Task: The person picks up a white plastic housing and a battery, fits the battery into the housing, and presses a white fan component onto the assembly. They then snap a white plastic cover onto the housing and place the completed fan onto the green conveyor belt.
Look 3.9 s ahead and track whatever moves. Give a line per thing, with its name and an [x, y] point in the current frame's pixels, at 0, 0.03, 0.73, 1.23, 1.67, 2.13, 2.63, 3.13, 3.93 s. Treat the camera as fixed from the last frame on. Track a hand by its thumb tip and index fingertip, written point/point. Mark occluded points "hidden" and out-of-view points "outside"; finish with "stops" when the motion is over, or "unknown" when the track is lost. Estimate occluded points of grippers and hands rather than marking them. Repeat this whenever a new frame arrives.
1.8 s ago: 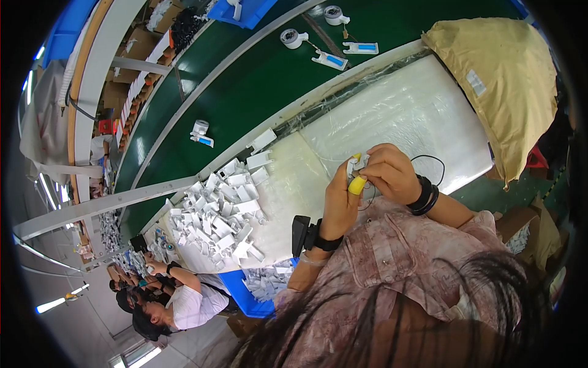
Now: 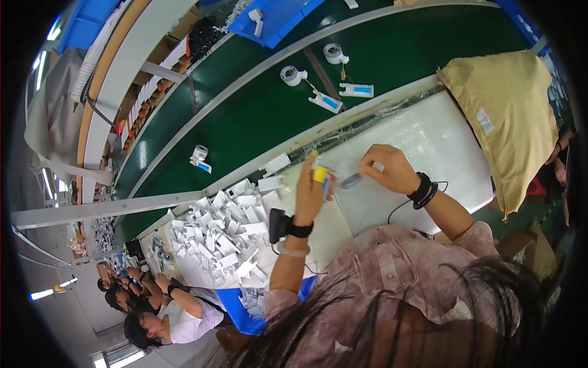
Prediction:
white housing with blue battery: [325, 183] [316, 179] [212, 148] stops
round white fan head: [350, 181] [339, 175] [220, 134] stops
white housing with blue battery: [326, 101] [326, 101] [315, 106] [308, 129] [328, 172] [346, 207] [365, 207] [374, 204] [379, 208]
round white fan head: [291, 75] [291, 75] [291, 75] [287, 93] [328, 135] [392, 213] hidden hidden [391, 192]
left hand: [321, 171]/[315, 153] [312, 164]/[307, 149] [291, 130]/[287, 124] [308, 127]/[311, 123] [330, 168]/[340, 163] [347, 201]/[358, 188] [360, 191]/[365, 186] [369, 209]/[373, 189] [375, 213]/[378, 194]
right hand: [363, 174]/[364, 167] [363, 165]/[366, 159] [334, 118]/[328, 101] [322, 139]/[322, 123] [345, 160]/[340, 156] [382, 207]/[374, 206] [386, 194]/[390, 191] [384, 204]/[387, 199] [386, 205]/[388, 200]

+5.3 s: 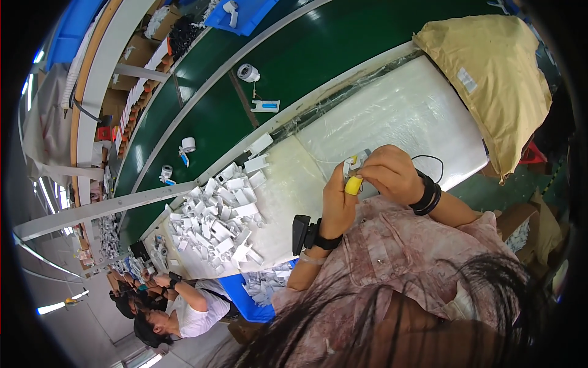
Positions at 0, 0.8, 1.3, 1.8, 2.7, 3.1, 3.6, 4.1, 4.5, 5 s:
white housing with blue battery: [352, 174] [354, 177] [354, 178] [351, 178] [308, 145] [266, 74] [260, 69] stops
round white fan head: [365, 157] [368, 160] [368, 161] hidden hidden [281, 79] [271, 76] stops
white housing with blue battery: [266, 106] [266, 106] [266, 106] [266, 106] [266, 106] [227, 132] [213, 109] [254, 167] [317, 200] [319, 224]
round white fan head: [247, 73] [247, 73] [247, 73] [247, 73] [247, 73] [247, 73] [177, 94] [323, 173] [361, 197] [357, 202]
left hand: [356, 175]/[353, 159] [360, 185]/[349, 158] [362, 185]/[349, 159] [352, 183]/[348, 160] [300, 155]/[291, 138] [240, 130]/[232, 142] [246, 120]/[244, 120] [314, 155]/[322, 158] [337, 176]/[341, 158] [340, 181]/[343, 168]
right hand: [365, 177]/[365, 172] [374, 181]/[370, 176] [373, 182]/[368, 175] [366, 181]/[363, 175] [331, 132]/[329, 129] [295, 71]/[291, 66] [319, 136]/[310, 128] [342, 165]/[337, 162] [362, 183]/[359, 177] [360, 174]/[358, 167]

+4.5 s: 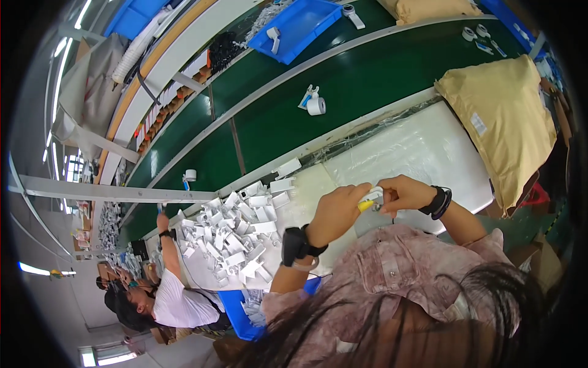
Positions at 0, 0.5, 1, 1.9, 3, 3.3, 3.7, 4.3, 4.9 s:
white housing with blue battery: [370, 198] [369, 211] [378, 217] [382, 218] [361, 237] [373, 254] [388, 271] [357, 292] [292, 286]
round white fan head: [390, 212] [384, 208] hidden hidden [391, 206] [394, 190] [377, 194] [365, 206] [307, 215]
left hand: [361, 201]/[367, 186] [363, 206]/[366, 195] [370, 217]/[369, 197] [371, 212]/[371, 202] [345, 206]/[354, 192] [356, 218]/[360, 203] [361, 222]/[371, 209] [357, 227]/[361, 206] [316, 221]/[315, 209]
right hand: [382, 209]/[380, 205] [382, 201]/[381, 194] [379, 209]/[380, 205] [380, 210]/[381, 206] [395, 223]/[384, 183] [396, 191]/[386, 172] [366, 194]/[376, 178] [336, 205]/[366, 185] [287, 215]/[306, 202]

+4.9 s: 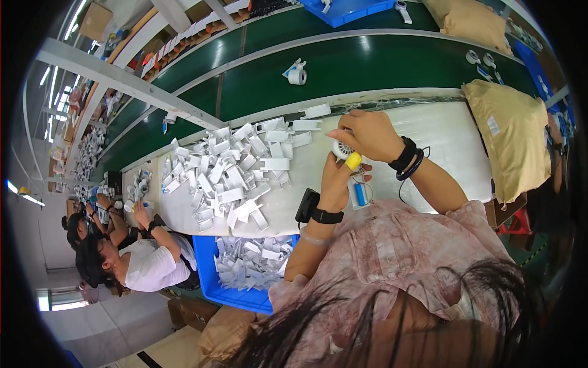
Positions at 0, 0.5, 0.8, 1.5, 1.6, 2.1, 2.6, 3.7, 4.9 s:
white housing with blue battery: [358, 190] [336, 185] [324, 176] [323, 172] [324, 173] [321, 173] [321, 173] [295, 175] [306, 179]
round white fan head: [344, 148] [315, 147] [299, 147] [286, 150] [288, 150] [285, 153] [285, 153] [260, 163] [271, 165]
white plastic cover: [307, 125] [307, 125] [307, 125] [307, 125] [307, 125] [307, 125] [307, 125] [310, 123] [315, 168]
left hand: [354, 154]/[350, 146] [322, 148]/[325, 141] [310, 147]/[308, 138] [294, 149]/[292, 140] [296, 150]/[294, 140] [294, 154]/[291, 143] [295, 154]/[290, 144] [266, 166]/[267, 160] [280, 165]/[276, 158]
right hand: [332, 136]/[348, 133] [341, 139]/[339, 139] [344, 161]/[331, 160] [346, 178]/[339, 161] [344, 179]/[338, 165] [341, 181]/[338, 168] [339, 185]/[333, 175] [331, 129]/[323, 123] [328, 180]/[324, 160]

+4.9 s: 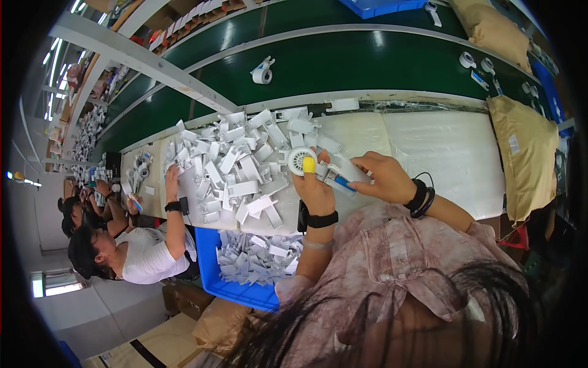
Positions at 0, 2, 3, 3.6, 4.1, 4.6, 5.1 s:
white housing with blue battery: [341, 181] [361, 168] [317, 80] [301, 76] stops
round white fan head: [302, 161] [324, 143] [319, 55] [310, 56] stops
white housing with blue battery: [480, 80] [480, 80] [459, 70] [447, 75] [443, 114] [419, 162] [394, 170]
round white fan head: [467, 61] [467, 61] [467, 61] [436, 81] [417, 143] [419, 171] [420, 198]
white plastic cover: [350, 169] [362, 163] [319, 81] [302, 74] stops
left hand: [307, 160]/[301, 151] [350, 163]/[349, 146] [321, 71]/[315, 63] [387, 118]/[381, 94] [404, 161]/[397, 127] [409, 180]/[399, 142] [391, 172]/[390, 151]
right hand: [359, 182]/[357, 160] [360, 188]/[359, 178] [460, 79]/[461, 75] [438, 77]/[433, 77] [411, 143]/[401, 132] [412, 160]/[410, 155] [415, 179]/[413, 185]

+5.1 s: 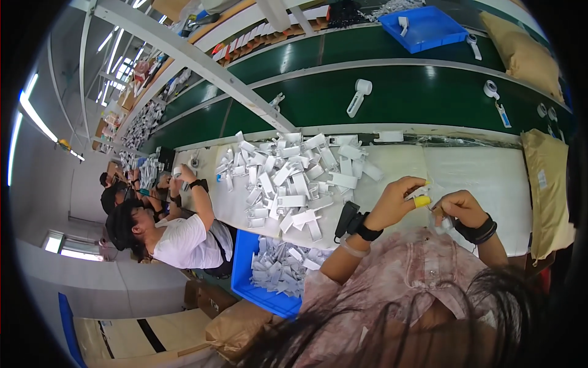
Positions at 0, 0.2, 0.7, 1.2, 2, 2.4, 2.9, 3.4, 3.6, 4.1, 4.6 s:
white housing with blue battery: [421, 195] [421, 202] [414, 181] [430, 174] [438, 179] [437, 179] [435, 182] [437, 180] [437, 179] [436, 183] [427, 190]
round white fan head: [443, 224] [437, 226] [432, 194] hidden hidden hidden hidden hidden hidden [443, 202] [434, 189]
left hand: [423, 201]/[424, 181] [424, 205]/[430, 193] [408, 183]/[413, 172] [414, 202]/[419, 180] [418, 205]/[423, 187] [423, 201]/[424, 186] [420, 202]/[423, 194] [422, 207]/[426, 199] [424, 208]/[426, 204] [420, 202]/[425, 198] [403, 182]/[421, 189]
right hand: [442, 208]/[441, 214] [433, 226]/[434, 223] [435, 190]/[436, 185] [429, 200]/[431, 194] [431, 200]/[433, 194] [432, 201]/[433, 195] [431, 204]/[432, 199] [429, 207]/[432, 202] [430, 208]/[434, 203] [430, 212]/[435, 198] [427, 216]/[430, 179]

